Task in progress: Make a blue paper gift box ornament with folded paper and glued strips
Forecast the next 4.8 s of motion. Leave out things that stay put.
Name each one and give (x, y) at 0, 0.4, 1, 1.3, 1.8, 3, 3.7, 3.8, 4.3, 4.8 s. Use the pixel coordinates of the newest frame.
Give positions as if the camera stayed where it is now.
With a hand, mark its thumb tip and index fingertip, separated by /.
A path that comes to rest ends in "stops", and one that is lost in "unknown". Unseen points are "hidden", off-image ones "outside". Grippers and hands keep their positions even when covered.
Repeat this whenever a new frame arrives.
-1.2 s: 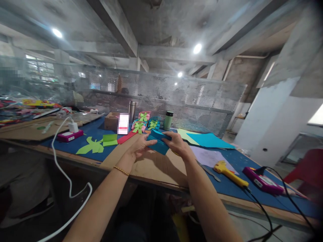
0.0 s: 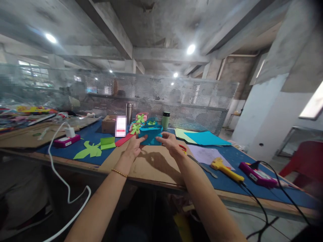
folded blue paper box: (150, 136) (152, 138) (154, 142) (154, 144) (154, 143) stops
left hand: (149, 135)/(146, 131) (151, 136)/(148, 132) (154, 141)/(152, 140) (156, 142)/(154, 139) (156, 146)/(155, 140) (153, 140)/(154, 138) (150, 136)/(149, 136) stops
right hand: (155, 137)/(159, 139) (155, 137)/(156, 139) (162, 132)/(160, 134) (158, 136)/(155, 136) (157, 137)/(154, 137) (154, 139)/(155, 141) (158, 139)/(153, 135) (166, 133)/(162, 129) (156, 135)/(154, 137) (157, 139)/(157, 136)

